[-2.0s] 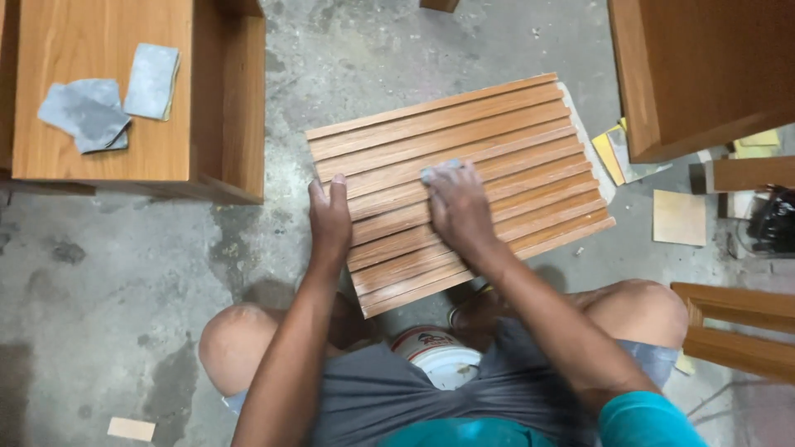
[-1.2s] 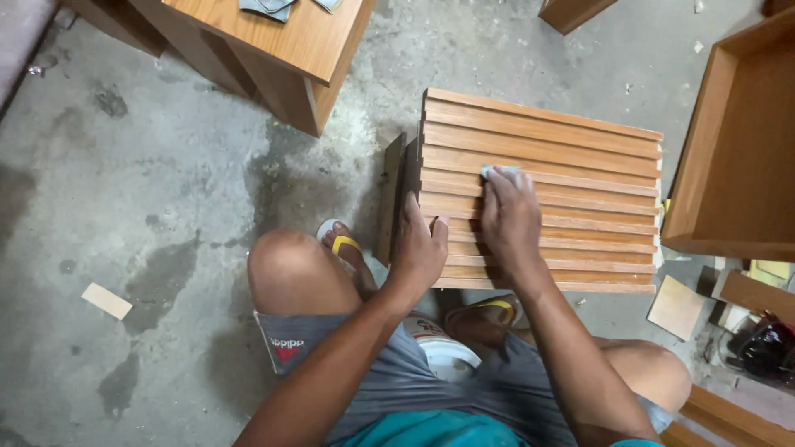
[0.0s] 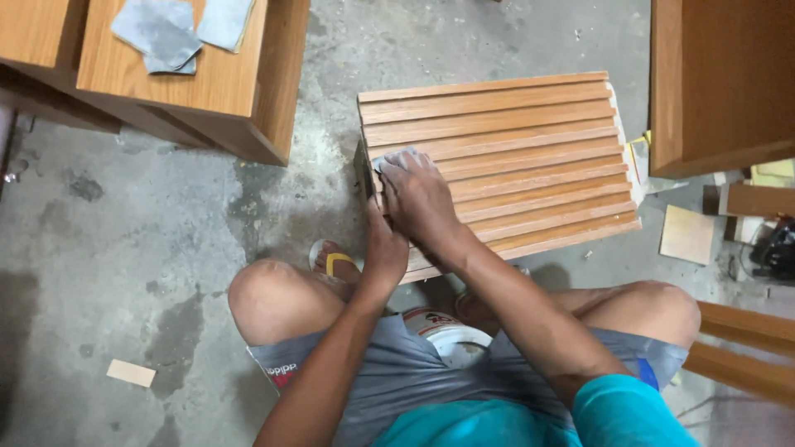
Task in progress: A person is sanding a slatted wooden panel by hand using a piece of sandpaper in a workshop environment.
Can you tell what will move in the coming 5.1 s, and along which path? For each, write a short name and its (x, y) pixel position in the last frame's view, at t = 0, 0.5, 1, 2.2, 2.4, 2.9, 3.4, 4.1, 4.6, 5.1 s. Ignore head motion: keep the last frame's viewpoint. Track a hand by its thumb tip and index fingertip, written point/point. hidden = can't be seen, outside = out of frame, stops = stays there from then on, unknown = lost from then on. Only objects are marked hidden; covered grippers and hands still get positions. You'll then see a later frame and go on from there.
folded grey sandpaper piece: (394, 160) (510, 116) (431, 143) (387, 151) (404, 148) (563, 169) (570, 190) (490, 155) (475, 155) (411, 162)
left hand: (400, 211)/(382, 188) (406, 186)/(361, 181) (402, 185)/(372, 178) (403, 189)/(365, 181) (406, 190)/(370, 182) (407, 189)/(354, 175) (420, 173)/(396, 141) (394, 108)/(368, 101) (389, 108)/(377, 112) (381, 111)/(372, 116)
right hand: (383, 178)/(378, 173) (501, 110)/(503, 102) (417, 155)/(427, 147) (379, 158)/(384, 150) (392, 152)/(397, 144) (560, 159)/(579, 127) (569, 203)/(558, 208) (487, 169)/(480, 155) (463, 163)/(463, 153) (404, 178)/(400, 162)

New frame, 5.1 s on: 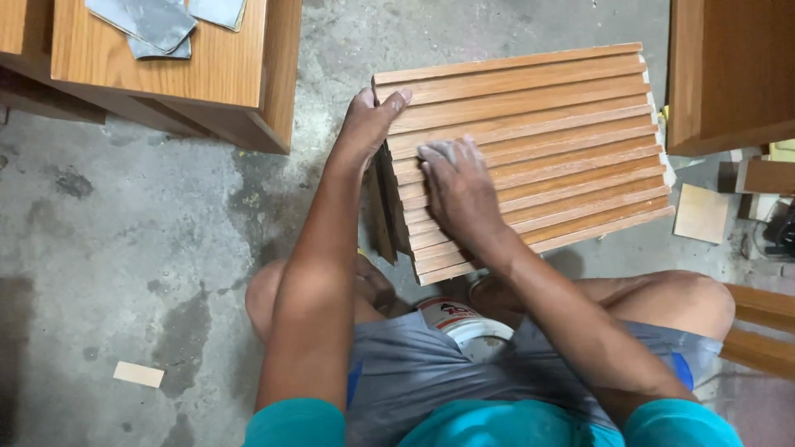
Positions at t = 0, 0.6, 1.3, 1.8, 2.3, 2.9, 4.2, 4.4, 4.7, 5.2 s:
folded grey sandpaper piece: (431, 151) (402, 155) (409, 159) (500, 139) (649, 113) (631, 89) (645, 94) (575, 105) (581, 107) (485, 121)
right hand: (424, 169)/(419, 152) (393, 172)/(389, 154) (392, 180)/(393, 159) (490, 150)/(485, 137) (634, 121)/(629, 112) (618, 99)/(613, 90) (629, 104)/(631, 90) (556, 124)/(556, 106) (568, 124)/(566, 115) (472, 133)/(470, 115)

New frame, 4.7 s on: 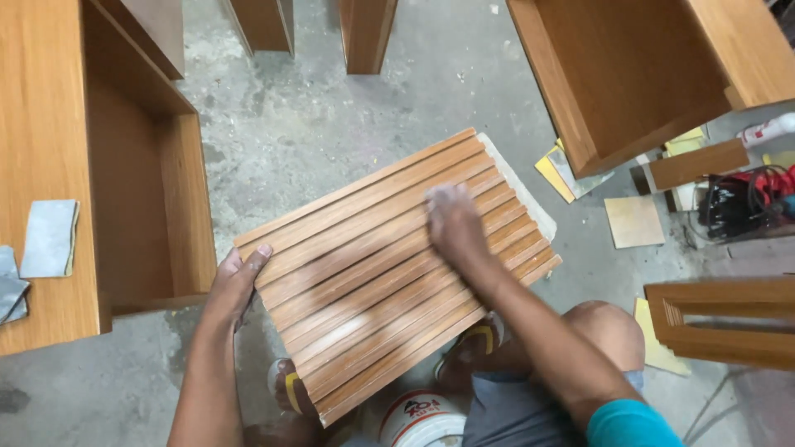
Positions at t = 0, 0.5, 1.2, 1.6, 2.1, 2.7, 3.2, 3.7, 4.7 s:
folded grey sandpaper piece: (440, 195) (351, 242) (365, 232) (371, 220) (372, 228) (465, 177) (362, 232) (254, 289) (370, 230)
left hand: (260, 249)/(257, 244) (260, 248)/(259, 246) (260, 252)/(260, 256) (259, 246)/(256, 247) (248, 256)/(244, 257) (248, 255)/(243, 251) (262, 249)/(263, 234) (269, 249)/(271, 236) (266, 245)/(263, 231)
right hand: (433, 213)/(432, 204) (341, 257)/(337, 239) (356, 251)/(354, 247) (367, 243)/(364, 237) (370, 245)/(360, 236) (455, 187)/(454, 178) (351, 249)/(352, 239) (251, 310)/(252, 299) (361, 246)/(361, 238)

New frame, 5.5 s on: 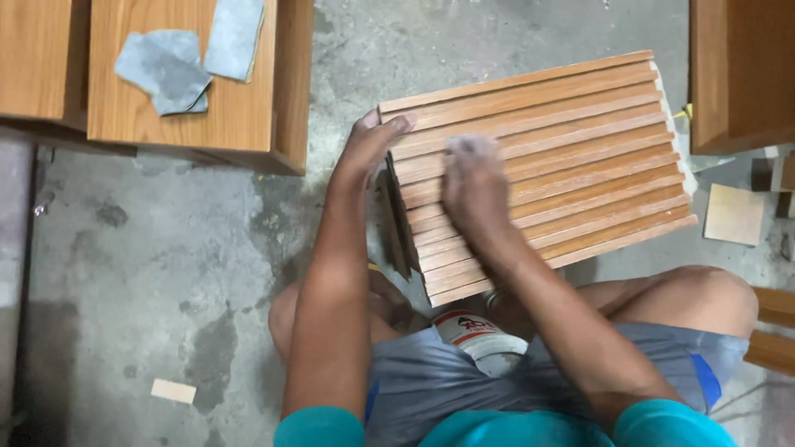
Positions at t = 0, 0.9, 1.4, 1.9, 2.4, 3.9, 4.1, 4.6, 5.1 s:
folded grey sandpaper piece: (463, 145) (618, 102) (615, 101) (536, 148) (422, 176) (514, 183) (582, 155) (558, 164) (474, 187)
left hand: (410, 117)/(402, 105) (409, 118)/(395, 110) (385, 126)/(372, 119) (400, 119)/(388, 111) (412, 114)/(401, 106) (402, 119)/(391, 114) (399, 116)/(387, 110) (388, 118)/(379, 113) (391, 119)/(382, 118)
right hand: (450, 161)/(450, 151) (605, 113)/(604, 104) (600, 117)/(598, 102) (521, 162)/(519, 146) (412, 198)/(409, 181) (496, 202)/(493, 186) (573, 169)/(569, 159) (544, 181)/(541, 170) (459, 209)/(457, 191)

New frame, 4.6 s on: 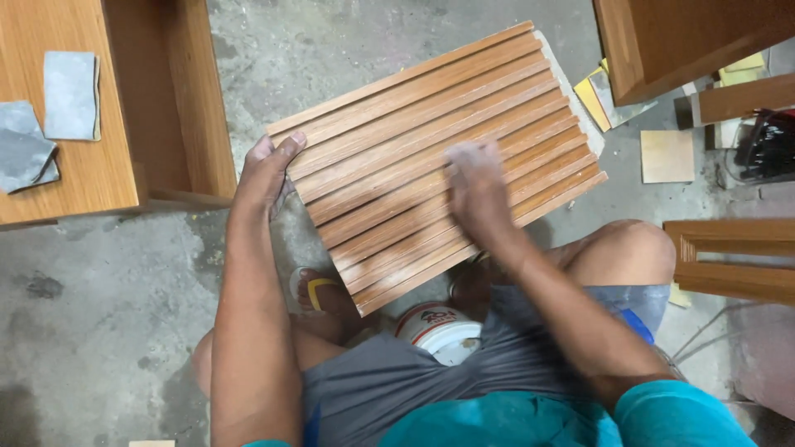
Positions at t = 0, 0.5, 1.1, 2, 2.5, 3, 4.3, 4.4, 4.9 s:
folded grey sandpaper piece: (462, 153) (381, 193) (416, 181) (564, 109) (553, 114) (526, 123) (481, 171) (551, 140) (557, 134)
left hand: (288, 141)/(283, 135) (289, 142)/(284, 141) (299, 134)/(294, 132) (282, 153)/(276, 150) (311, 133)/(272, 139) (284, 149)/(275, 148) (297, 144)/(291, 139) (298, 146)/(292, 140) (293, 149)/(286, 146)
right hand: (452, 172)/(449, 162) (371, 217)/(366, 200) (410, 198)/(403, 186) (552, 118)/(549, 107) (545, 123)/(537, 113) (513, 137)/(516, 126) (473, 186)/(468, 175) (541, 149)/(538, 139) (545, 147)/(546, 133)

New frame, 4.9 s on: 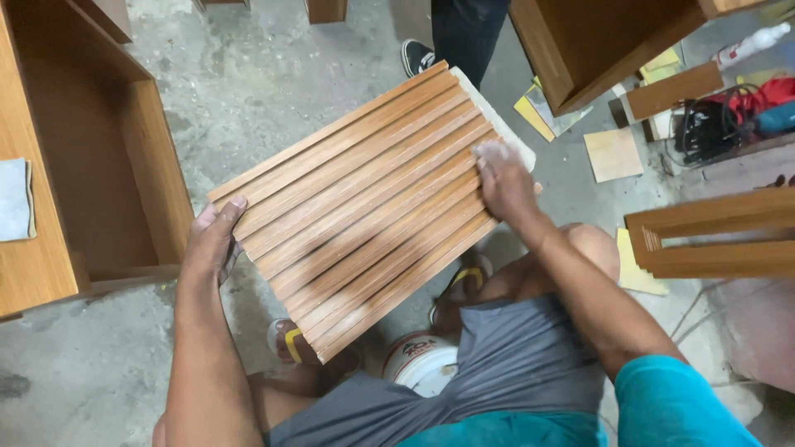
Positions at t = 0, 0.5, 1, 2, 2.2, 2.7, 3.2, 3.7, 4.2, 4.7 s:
folded grey sandpaper piece: (488, 150) (357, 241) (300, 298) (420, 109) (390, 125) (450, 84) (431, 96) (430, 96) (358, 135) (297, 175)
left hand: (236, 205)/(233, 202) (246, 193)/(245, 190) (246, 193)/(245, 188) (241, 187)/(232, 205) (244, 185)/(234, 204) (244, 183)/(235, 206) (243, 183)/(235, 207) (236, 188)/(234, 203) (217, 197)/(236, 206) (213, 198)/(239, 204)
right hand: (480, 164)/(479, 151) (355, 262)/(343, 245) (305, 318)/(291, 307) (415, 127)/(412, 123) (389, 140)/(382, 134) (442, 95)/(437, 88) (423, 111)/(418, 102) (422, 107)/(419, 100) (355, 148)/(351, 147) (291, 193)/(290, 197)

